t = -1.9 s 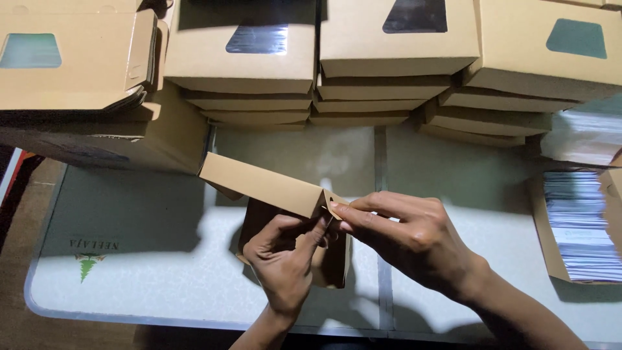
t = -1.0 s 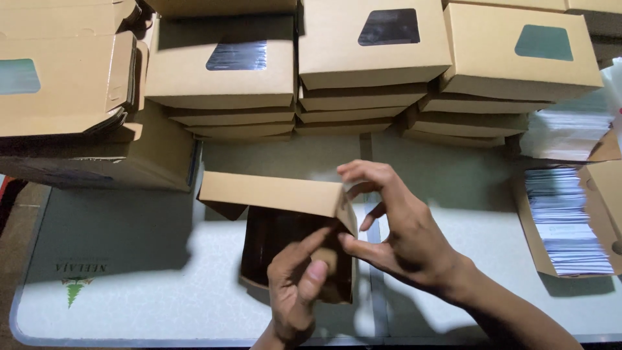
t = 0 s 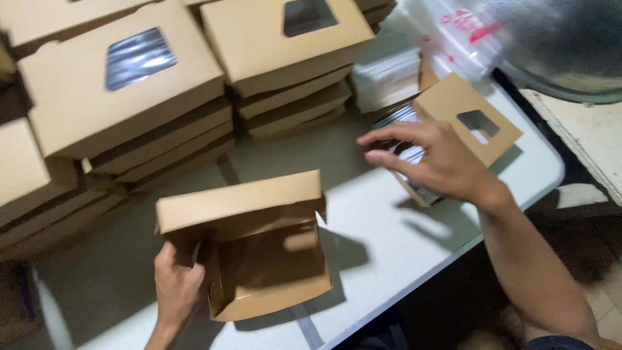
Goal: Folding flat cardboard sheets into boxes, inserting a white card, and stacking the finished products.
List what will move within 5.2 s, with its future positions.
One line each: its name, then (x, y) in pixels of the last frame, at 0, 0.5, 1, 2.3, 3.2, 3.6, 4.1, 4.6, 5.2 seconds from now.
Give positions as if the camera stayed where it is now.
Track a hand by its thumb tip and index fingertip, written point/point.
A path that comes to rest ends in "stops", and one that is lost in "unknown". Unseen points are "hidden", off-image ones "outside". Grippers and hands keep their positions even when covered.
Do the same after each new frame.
brown cardboard box with window: (253, 243) (243, 240) (244, 235) (263, 233) (243, 232) (239, 234) (241, 233) (245, 231) (263, 223)
narrow white card: hidden hidden hidden (261, 268) (278, 275) (278, 275) (278, 275) (278, 275) hidden
translucent white packet: hidden hidden hidden hidden hidden hidden hidden (439, 89) (218, 293)
left hand: (202, 256)/(200, 236) (209, 250)/(201, 232) (210, 249)/(204, 229) (212, 250)/(205, 230) (207, 245)/(201, 224) (208, 244)/(199, 224) (210, 246)/(199, 228) (211, 246)/(203, 226) (214, 253)/(205, 232)
right hand: (372, 163)/(363, 143) (430, 164)/(432, 152) (427, 165)/(424, 151) (274, 279)/(266, 265) (400, 99)/(400, 89) (381, 86)/(375, 79) (379, 93)/(375, 82) (444, 64)/(443, 41) (240, 272)/(200, 275)

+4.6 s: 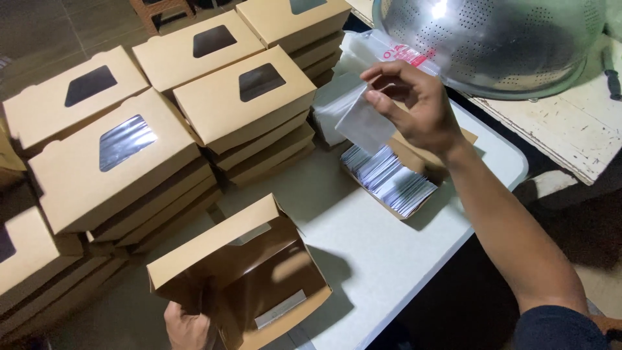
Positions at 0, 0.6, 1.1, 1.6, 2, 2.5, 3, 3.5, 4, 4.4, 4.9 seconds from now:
brown cardboard box with window: (243, 274) (254, 263) (259, 266) (256, 264) (260, 266) (261, 265) (249, 274) (265, 299) (268, 296) (266, 272) (251, 261)
narrow white card: (280, 309) hidden hidden hidden hidden (268, 324) (253, 326) hidden hidden hidden hidden
translucent white packet: (365, 122) (213, 333) (237, 318) (239, 305) (245, 301) (249, 297) (249, 297) hidden hidden hidden hidden
left hand: (212, 295)/(203, 277) (213, 300)/(202, 281) (208, 303)/(200, 276) (211, 298)/(205, 278) (213, 298)/(205, 277) (221, 300)/(215, 287) (201, 311)/(178, 274) (196, 345)/(191, 315) outside/(215, 294) (239, 339)/(207, 282) (236, 322)/(208, 289)
right hand: (368, 102)/(364, 85) (234, 312)/(197, 321) (285, 317)/(268, 301) (275, 316)/(300, 289) (288, 315)/(296, 298) (308, 301)/(303, 298) (332, 300)/(329, 287) (341, 276)/(299, 256) (344, 310)/(310, 241) (320, 295)/(314, 234) (299, 253)/(295, 227)

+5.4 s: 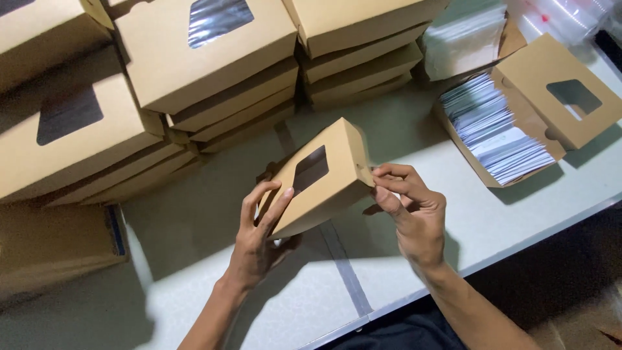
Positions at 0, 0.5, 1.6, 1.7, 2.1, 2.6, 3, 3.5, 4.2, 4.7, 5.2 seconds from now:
brown cardboard box with window: (319, 179) (322, 180) (325, 179) (326, 179) (323, 178) (322, 177) (322, 184) (328, 178) (322, 169) outside outside
left hand: (300, 240)/(291, 192) (305, 242)/(295, 193) (305, 234)/(308, 199) (304, 236)/(305, 197) (311, 232)/(300, 190) (306, 233)/(300, 192) (305, 232)/(316, 199) (264, 240)/(265, 182) (203, 224)/(260, 201) (229, 206)/(265, 203) (235, 212)/(266, 212)
right hand: (383, 192)/(375, 179) (384, 191)/(375, 183) (388, 183)/(379, 185) (386, 182)/(375, 183) (389, 193)/(369, 186) (384, 196)/(373, 185) (378, 187)/(378, 163) (383, 194)/(388, 155) (387, 177)/(374, 172) outside outside

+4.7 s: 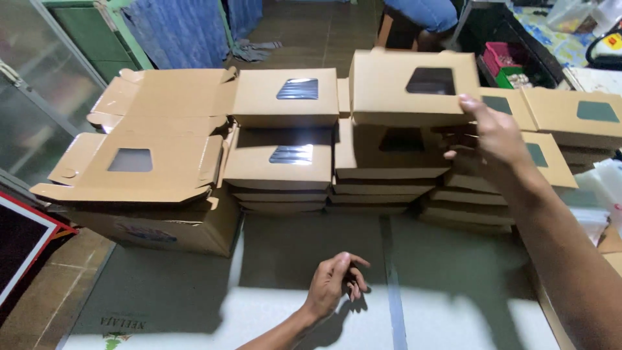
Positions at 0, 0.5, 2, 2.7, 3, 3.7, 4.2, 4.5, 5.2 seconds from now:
brown cardboard box with window: (413, 87) (384, 92) (391, 97) (391, 97) (391, 97) (391, 97) (391, 97) (391, 97) hidden
die-cut cardboard box sheet with window: (151, 131) (151, 131) (168, 122) (167, 98) (76, 78) (446, 292) (349, 313) (342, 314) (340, 315)
left hand: (345, 254)/(366, 268) (347, 261)/(365, 274) (159, 195)/(163, 186) (89, 143)/(89, 130) outside outside (340, 329)/(357, 303) (401, 322)/(400, 302) (405, 305)/(410, 307)
right hand: (469, 94)/(447, 106) (432, 83)/(442, 112) (395, 254)/(392, 254) (398, 253)/(392, 251) (396, 252)/(391, 255) (459, 265)/(428, 258) (499, 282)/(448, 265) (453, 296)/(425, 289) (450, 316)/(434, 321)

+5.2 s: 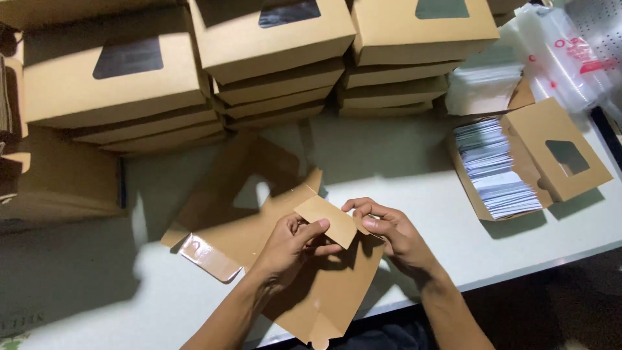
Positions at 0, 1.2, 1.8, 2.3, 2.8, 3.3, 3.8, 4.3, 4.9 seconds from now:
die-cut cardboard box sheet with window: (277, 238) (275, 237) (273, 235) (272, 236) (272, 237) (301, 230) (302, 206) (293, 219) (297, 227)
left hand: (327, 221)/(334, 221) (331, 224)/(338, 222) (329, 224)/(336, 222) (330, 224)/(336, 225) (334, 230)/(343, 214) (332, 330)/(352, 288) (350, 238)/(349, 231) (348, 205)/(348, 210) (357, 207)/(356, 217)
right hand: (371, 220)/(357, 228) (352, 220)/(356, 218) (353, 218)/(354, 220) (349, 220)/(356, 225) (373, 217)/(342, 202) (393, 186)/(372, 191) (423, 222)/(413, 176) (376, 226)/(382, 187) (370, 213)/(372, 194)

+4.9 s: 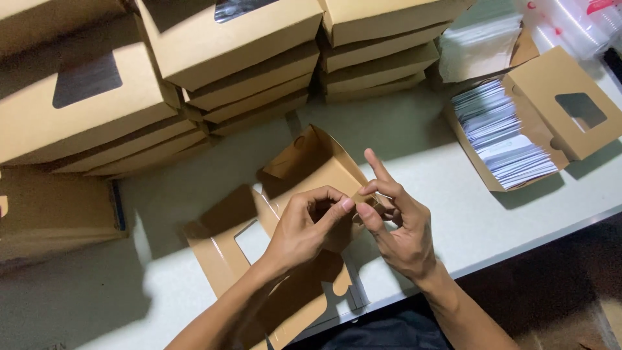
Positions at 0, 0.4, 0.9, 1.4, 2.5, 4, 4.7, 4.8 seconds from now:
die-cut cardboard box sheet with window: (290, 231) (286, 234) (286, 234) (286, 234) (307, 231) (315, 228) stops
left hand: (351, 202)/(352, 211) (353, 203)/(354, 213) (351, 201)/(356, 193) (352, 202)/(361, 194) (338, 187)/(340, 186) (353, 208)/(353, 209) (365, 214)/(362, 202) (365, 215)/(364, 202)
right hand: (364, 208)/(364, 187) (365, 199)/(367, 188) (383, 195)/(374, 157) (378, 194)/(372, 159) (403, 203)/(395, 170) (379, 198)/(373, 197) (377, 201)/(382, 188) (377, 203)/(382, 191)

